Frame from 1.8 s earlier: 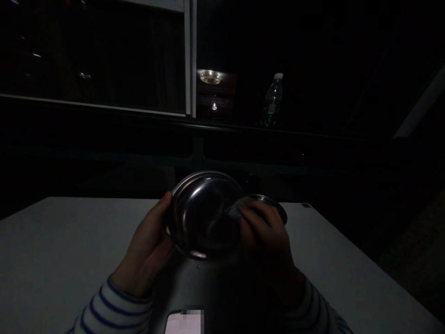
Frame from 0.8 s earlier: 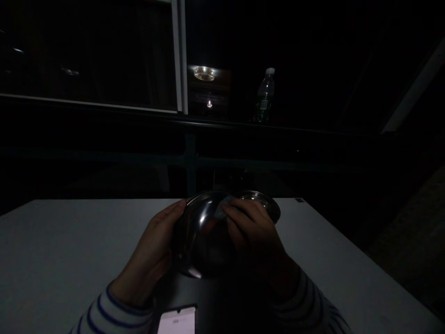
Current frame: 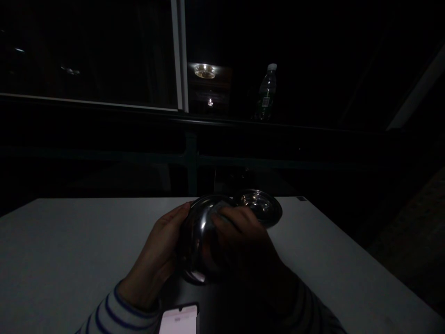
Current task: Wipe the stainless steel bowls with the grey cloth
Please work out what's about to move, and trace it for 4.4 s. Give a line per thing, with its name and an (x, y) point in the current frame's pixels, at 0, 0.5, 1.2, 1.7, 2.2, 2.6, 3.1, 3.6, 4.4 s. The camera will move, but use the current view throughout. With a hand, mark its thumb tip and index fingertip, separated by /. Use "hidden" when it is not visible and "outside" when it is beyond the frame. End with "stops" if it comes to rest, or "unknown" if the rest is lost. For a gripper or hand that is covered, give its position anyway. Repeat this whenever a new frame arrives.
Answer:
stainless steel bowl: (211, 238) (210, 238) (214, 239) (214, 240) (210, 232) (210, 229) (198, 213) (189, 208) (195, 210)
grey cloth: (216, 214) (222, 209) (204, 228) (211, 218) (205, 229) (200, 233) (198, 238) (204, 233) (203, 236)
left hand: (197, 208)/(203, 205) (200, 206)/(203, 203) (198, 208)/(204, 207) (195, 208)/(201, 206) (187, 208)/(195, 205) (187, 204)/(193, 202) (168, 201)/(176, 198) (160, 196)/(168, 193) (165, 195)/(174, 194)
right hand: (216, 234)/(210, 222) (227, 222)/(219, 213) (206, 251)/(195, 239) (209, 243)/(204, 229) (204, 253)/(196, 241) (205, 257)/(192, 247) (205, 256)/(192, 249) (211, 254)/(197, 248) (208, 257)/(196, 247)

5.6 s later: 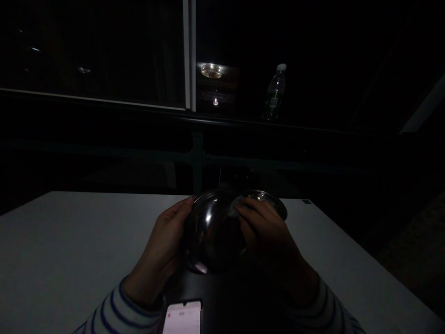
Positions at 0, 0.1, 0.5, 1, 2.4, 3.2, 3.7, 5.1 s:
stainless steel bowl: (216, 231) (216, 232) (215, 227) (214, 229) (217, 228) (206, 206) (206, 204) (195, 199)
grey cloth: (236, 205) (233, 205) (208, 227) (217, 214) (245, 196) (248, 196) (215, 223) (219, 219)
left hand: (198, 201)/(204, 199) (199, 201)/(205, 200) (202, 201)/(207, 200) (201, 200)/(209, 204) (194, 197)/(200, 202) (176, 188)/(184, 186) (170, 188)/(179, 190) (164, 189)/(174, 187)
right hand: (242, 218)/(231, 209) (235, 223)/(225, 213) (205, 255)/(193, 246) (217, 241)/(208, 223) (251, 203)/(241, 194) (255, 211)/(247, 194) (215, 251)/(203, 236) (220, 244)/(210, 229)

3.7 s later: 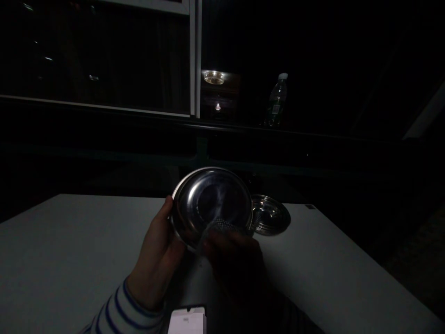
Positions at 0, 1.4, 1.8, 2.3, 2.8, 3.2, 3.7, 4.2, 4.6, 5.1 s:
stainless steel bowl: (211, 209) (201, 203) (216, 213) (220, 227) (219, 230) (221, 236) (219, 233) (216, 231) (218, 231) (215, 222)
grey cloth: (220, 227) (224, 223) (215, 228) (227, 213) (223, 216) (233, 207) (232, 206) (232, 205) (240, 201) (220, 219)
left hand: (177, 192)/(185, 194) (171, 193)/(181, 192) (186, 200)/(195, 200) (198, 203)/(204, 204) (200, 203)/(207, 206) (209, 206)/(214, 209) (199, 204)/(206, 207) stops
right hand: (220, 255)/(208, 240) (225, 248)/(215, 233) (211, 256)/(199, 242) (224, 243)/(215, 225) (222, 242)/(212, 228) (234, 230)/(222, 219) (241, 221)/(231, 206) (240, 223)/(230, 208) (246, 215)/(236, 201) (221, 243)/(210, 229)

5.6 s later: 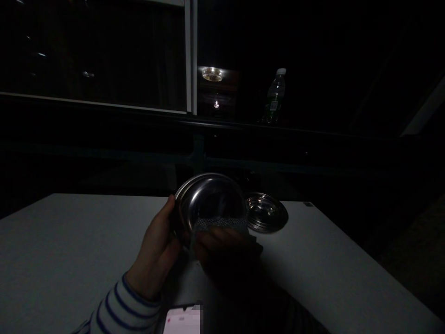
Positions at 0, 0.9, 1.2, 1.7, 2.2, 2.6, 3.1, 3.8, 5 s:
stainless steel bowl: (209, 213) (211, 218) (214, 221) (213, 220) (217, 226) (214, 225) (215, 220) (217, 224) (209, 209)
grey cloth: (217, 225) (213, 222) (215, 222) (217, 222) (216, 226) (217, 220) (239, 206) (235, 208) (212, 230)
left hand: (178, 197)/(186, 196) (179, 197)/(191, 198) (183, 199)/(193, 201) (186, 200)/(197, 203) (191, 204)/(200, 206) (190, 204)/(199, 205) (188, 200)/(198, 201) (194, 203)/(203, 203) (179, 195)/(190, 196)
right hand: (207, 248)/(198, 242) (218, 243)/(207, 232) (219, 246)/(208, 236) (225, 239)/(215, 226) (222, 242)/(214, 226) (223, 242)/(215, 227) (245, 223)/(236, 210) (238, 223)/(228, 212) (216, 256)/(204, 241)

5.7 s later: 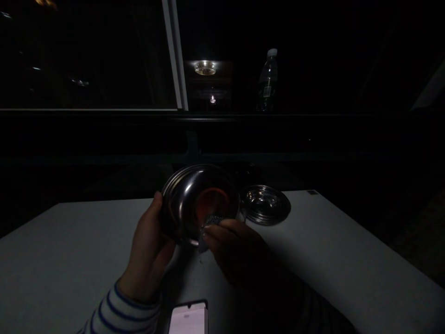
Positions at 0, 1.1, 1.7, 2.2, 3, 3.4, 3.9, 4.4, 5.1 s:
stainless steel bowl: (200, 205) (203, 204) (211, 211) (213, 217) (209, 215) (215, 223) (216, 227) stops
grey cloth: (208, 227) (213, 226) (227, 206) (228, 209) (232, 210) (219, 216) (215, 214) (239, 198) (226, 209)
left hand: (169, 196)/(182, 196) (167, 194)/(181, 193) (177, 197)/(189, 198) (184, 199)/(194, 201) (186, 200)/(195, 201) (189, 201)/(197, 203) (192, 205)/(202, 207) unknown
right hand: (215, 250)/(203, 237) (222, 246)/(209, 235) (233, 228)/(222, 217) (237, 223)/(225, 213) (236, 222)/(226, 216) (227, 231)/(216, 219) (220, 233)/(213, 220) (243, 212)/(236, 208) (227, 222)/(223, 222)

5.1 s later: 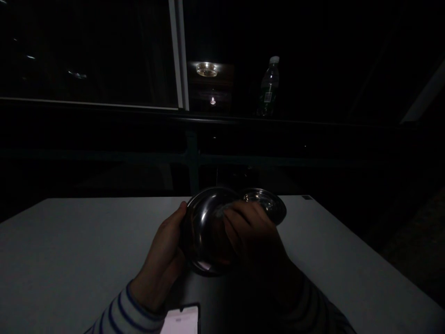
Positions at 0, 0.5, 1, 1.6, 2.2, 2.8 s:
stainless steel bowl: (213, 231) (211, 227) (212, 226) (211, 225) (203, 214) (214, 215)
grey cloth: (224, 212) (215, 221) (205, 236) (204, 235) (202, 239) (228, 227)
left hand: (189, 207)/(199, 210) (185, 206)/(197, 207) (188, 208)/(198, 210) (187, 207)/(196, 209) (174, 202)/(186, 200) (182, 202)/(193, 200)
right hand: (225, 225)/(221, 225) (221, 233)/(219, 234) (211, 243)/(211, 243) (206, 248)/(204, 247) (207, 252)/(204, 249) (228, 243)/(223, 241)

